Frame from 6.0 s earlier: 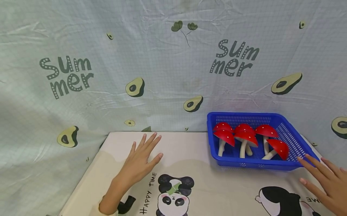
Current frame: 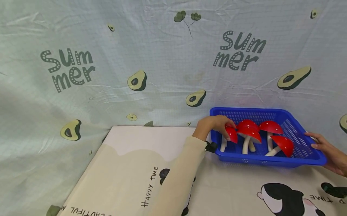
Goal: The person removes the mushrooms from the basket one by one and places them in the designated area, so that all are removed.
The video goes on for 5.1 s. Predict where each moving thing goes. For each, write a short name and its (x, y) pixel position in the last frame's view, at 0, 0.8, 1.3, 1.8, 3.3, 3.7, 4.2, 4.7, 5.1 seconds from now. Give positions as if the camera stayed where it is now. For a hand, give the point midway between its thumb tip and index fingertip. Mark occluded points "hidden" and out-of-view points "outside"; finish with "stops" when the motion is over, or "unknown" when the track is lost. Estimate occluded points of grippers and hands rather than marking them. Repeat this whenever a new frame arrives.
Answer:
red-capped toy mushroom: (229, 134) (230, 130) (229, 119) (225, 116) (203, 119) (194, 119) (190, 120) (179, 123) (171, 125)
left hand: (230, 134) (232, 130) (231, 116) (227, 111) (204, 114) (196, 115) (191, 116) (181, 120) unknown

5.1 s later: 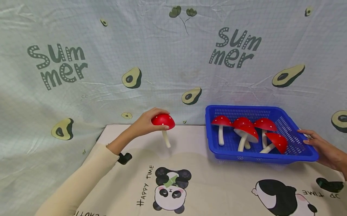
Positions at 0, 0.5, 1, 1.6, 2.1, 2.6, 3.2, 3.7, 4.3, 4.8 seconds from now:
red-capped toy mushroom: (166, 123) (157, 125) (152, 125) (148, 126) (151, 123) (150, 122) (147, 124) (144, 124) stops

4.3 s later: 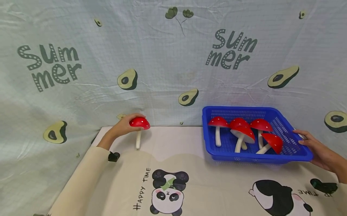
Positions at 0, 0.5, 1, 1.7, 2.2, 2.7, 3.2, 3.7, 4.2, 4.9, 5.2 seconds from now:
left hand: (141, 123) (142, 123) (142, 124) (141, 124) (142, 125) (142, 125) (142, 124) (140, 119) (148, 120) (161, 124) (165, 125)

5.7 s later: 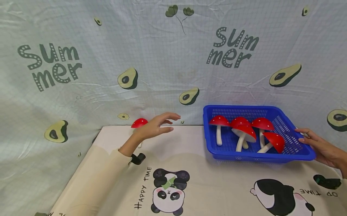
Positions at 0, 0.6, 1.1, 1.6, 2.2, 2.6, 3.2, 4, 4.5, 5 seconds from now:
left hand: (175, 124) (186, 121) (197, 119) (207, 119) (220, 117) (230, 116) (240, 119) (252, 128) (249, 135) (248, 136)

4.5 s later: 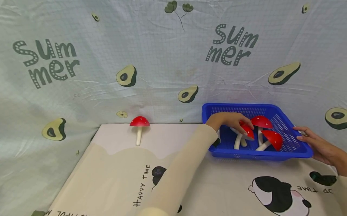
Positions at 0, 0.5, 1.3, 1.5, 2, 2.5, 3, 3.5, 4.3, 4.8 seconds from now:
red-capped toy mushroom: (243, 131) (242, 130) (244, 124) (242, 121) (240, 120) (237, 117) (236, 115) (232, 115) (229, 114) (228, 112)
left hand: (248, 133) (246, 134) (249, 123) (249, 123) (247, 121) (244, 117) (243, 116) (239, 114) (237, 114) (235, 111)

